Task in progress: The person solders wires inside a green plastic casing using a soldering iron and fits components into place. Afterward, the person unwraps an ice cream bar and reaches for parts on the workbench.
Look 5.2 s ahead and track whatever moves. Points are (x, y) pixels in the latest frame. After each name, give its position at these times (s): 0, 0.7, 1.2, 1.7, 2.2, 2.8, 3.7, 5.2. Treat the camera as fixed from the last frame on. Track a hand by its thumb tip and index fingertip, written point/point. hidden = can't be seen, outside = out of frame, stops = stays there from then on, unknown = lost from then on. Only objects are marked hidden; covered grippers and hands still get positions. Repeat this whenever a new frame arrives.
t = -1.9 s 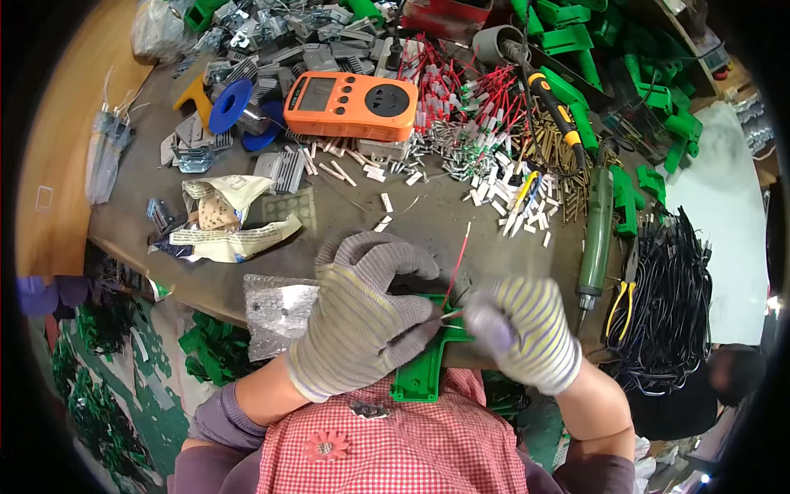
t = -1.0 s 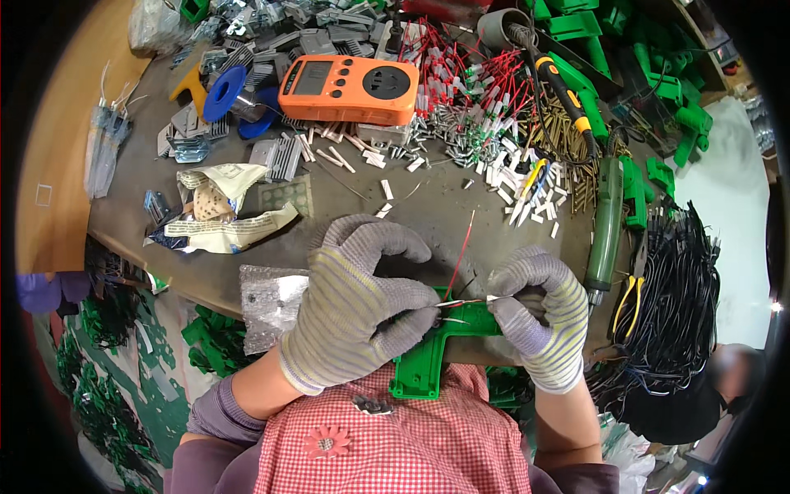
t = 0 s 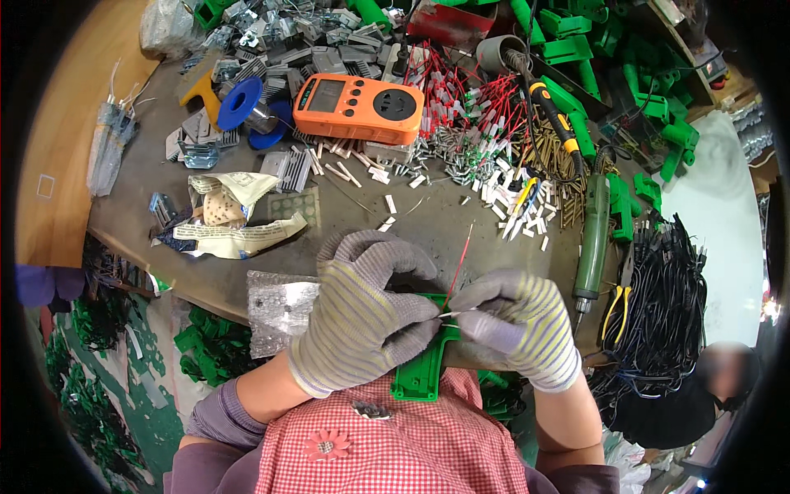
green plastic casing with wires: (436, 340) (454, 346) (463, 330) (444, 332) (428, 331) (432, 342) stops
black power cord: hidden hidden (684, 318) (711, 209) (577, 201) (557, 234) stops
short white insulating sleeve: (449, 315) hidden hidden (431, 306) stops
left hand: (428, 332)/(426, 317) (422, 323)/(421, 303) (414, 321)/(411, 276) (379, 343)/(379, 294) (372, 350)/(395, 285) (340, 173)/(342, 169) (442, 313)/(441, 299) (466, 333)/(504, 278)
right hand: (462, 320)/(456, 305) (460, 317)/(468, 299) (679, 316)/(695, 302) (734, 232)/(732, 225) (617, 276)/(612, 241) (543, 323)/(556, 298) (471, 321)/(477, 306) (479, 361)/(474, 337)

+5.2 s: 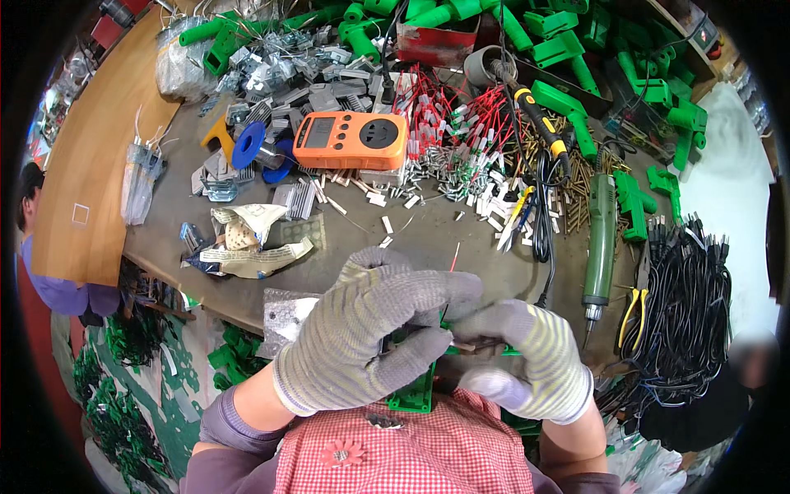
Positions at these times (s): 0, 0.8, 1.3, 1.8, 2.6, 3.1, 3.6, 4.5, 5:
black power cord: (543, 241) (547, 244) (550, 244) (543, 244) (521, 244) (525, 248) stops
left hand: (443, 340)/(471, 286) (408, 372)/(405, 340) (401, 375)/(407, 360) (412, 351)/(415, 334) (411, 343)/(417, 324) (422, 362)/(418, 344) (422, 352)/(425, 344) (425, 353)/(424, 339) (433, 356)/(426, 347)
right hand: (461, 368)/(457, 345) (443, 297)/(463, 295) (436, 309)/(471, 308) (448, 307)/(469, 302) (421, 345)/(432, 343) (455, 349)/(444, 344) (478, 402)/(500, 367) (454, 359)/(462, 349) (475, 350)/(482, 344)

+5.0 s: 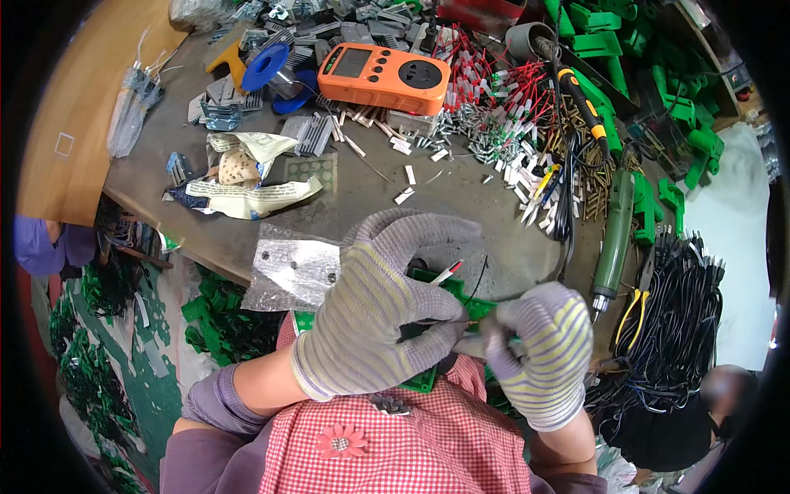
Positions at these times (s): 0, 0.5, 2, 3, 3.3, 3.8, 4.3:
black power cord: (563, 222) (566, 225) (563, 227) (571, 210) (569, 208) (571, 208) (567, 218)
left hand: (452, 328)/(447, 317) (448, 343)/(443, 336) (467, 294)/(476, 212) (494, 315)/(566, 237) (495, 322)/(568, 240) (498, 323)/(569, 227) (481, 323)/(551, 229)
right hand: (492, 326)/(505, 320) (460, 358)/(474, 357) (482, 311)/(506, 316) (518, 318)/(515, 308) (530, 322)/(548, 300) (535, 311)/(540, 305) (514, 321)/(520, 305)

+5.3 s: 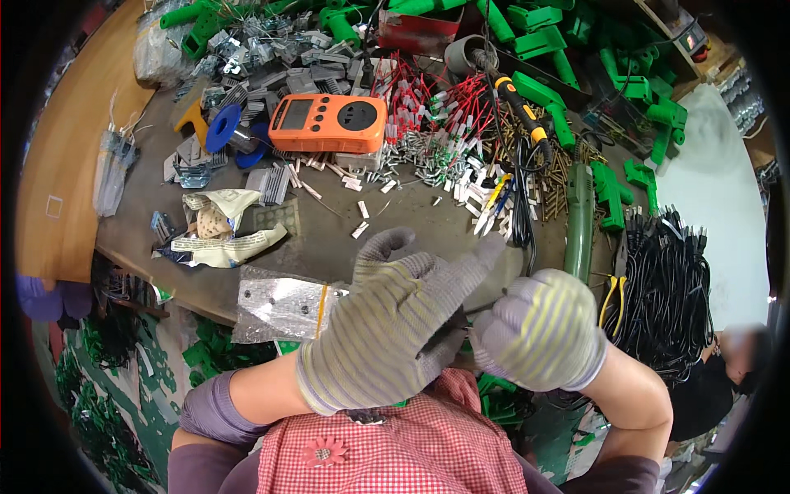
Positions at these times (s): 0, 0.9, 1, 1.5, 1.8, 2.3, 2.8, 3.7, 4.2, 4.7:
black and yellow soldering iron: (509, 93) (515, 91) (521, 92) (628, 278) (579, 294) (573, 283) (594, 273) (537, 257) (536, 257) (600, 197)
strand of solder wire: (330, 207) (380, 251) (389, 259) (424, 289) (429, 302) (431, 290) (393, 268) (392, 275) (395, 274) (289, 258)
left hand: (444, 337)/(490, 240) (402, 247)/(391, 176) (390, 220)/(375, 196) (384, 275)/(389, 258) (411, 303)/(410, 287) (416, 298)/(413, 278) (369, 271)/(376, 259) (369, 281)/(377, 271) (378, 282)/(383, 271) (357, 330)/(360, 318)
right hand: (484, 347)/(485, 330) (540, 122)/(521, 90) (531, 118)/(516, 94) (688, 261)/(664, 238) (645, 273)/(617, 262) (641, 274)/(615, 256) (657, 258)/(627, 249) (609, 227)/(580, 227) (607, 231)/(577, 227) (649, 149)/(618, 143)

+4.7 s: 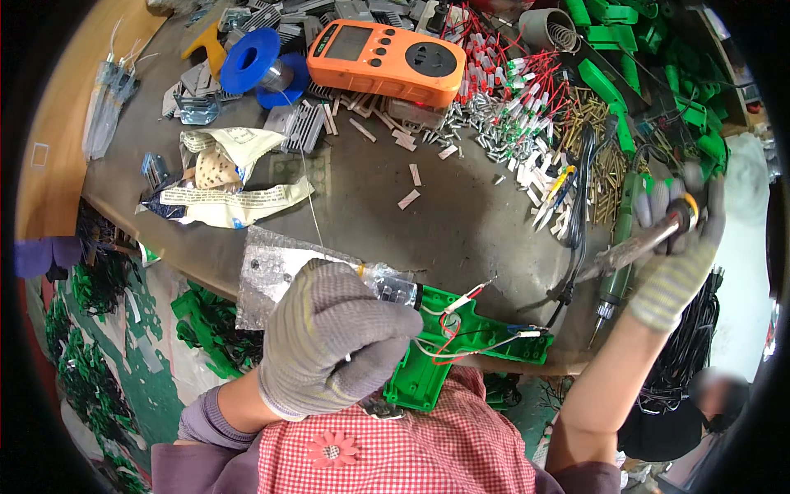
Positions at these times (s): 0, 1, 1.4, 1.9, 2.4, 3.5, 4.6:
black and yellow soldering iron: (670, 222) (581, 219) (654, 213) (619, 90) (586, 69) stops
strand of solder wire: (317, 232) (335, 239) (432, 230) (411, 241) hidden (310, 225) (310, 225)
long white insulating sleeve: (528, 333) (528, 333) (528, 333) (528, 333) (528, 333) (476, 352) hidden
left hand: (394, 327)/(404, 317) (431, 334)/(440, 325) (402, 248)/(408, 236) (401, 243)/(406, 235) (412, 254)/(412, 216) (438, 359)/(433, 344) (479, 327)/(485, 313)
right hand: (716, 189)/(692, 172) (630, 107)/(599, 133) (702, 136)/(670, 141) (626, 115)/(628, 93) (600, 139)/(616, 105) (495, 362)/(506, 342) (519, 345)/(527, 315)

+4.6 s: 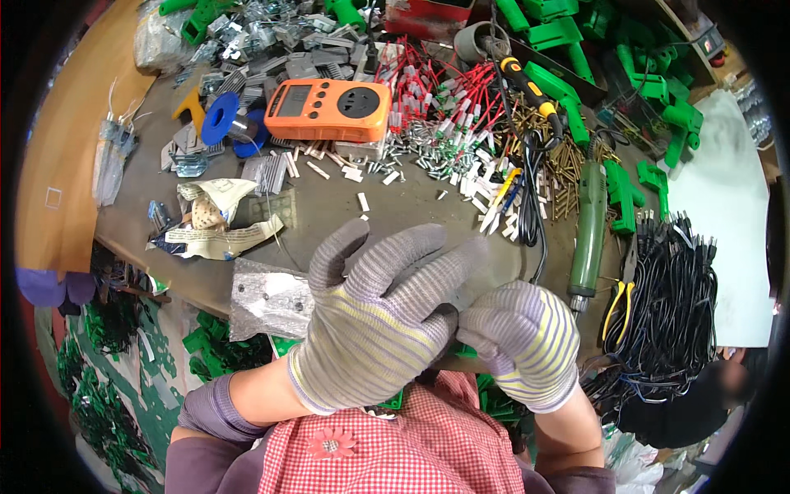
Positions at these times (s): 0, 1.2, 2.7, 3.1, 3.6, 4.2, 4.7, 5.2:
black power cord: (531, 227) (524, 276) (525, 225) stops
short white insulating sleeve: hidden (477, 201) (465, 296) (467, 305) (469, 312) (473, 307) (477, 303) hidden
left hand: (434, 328)/(435, 314) (428, 315)/(423, 303) (436, 316)/(424, 301) (437, 319)/(426, 306) stops
right hand: (473, 342)/(472, 311) (484, 205)/(489, 193) (470, 302)/(469, 291) (472, 308)/(477, 294) (479, 312)/(477, 297) (462, 326)/(465, 297) (491, 313)/(493, 299) (468, 321)/(467, 306)

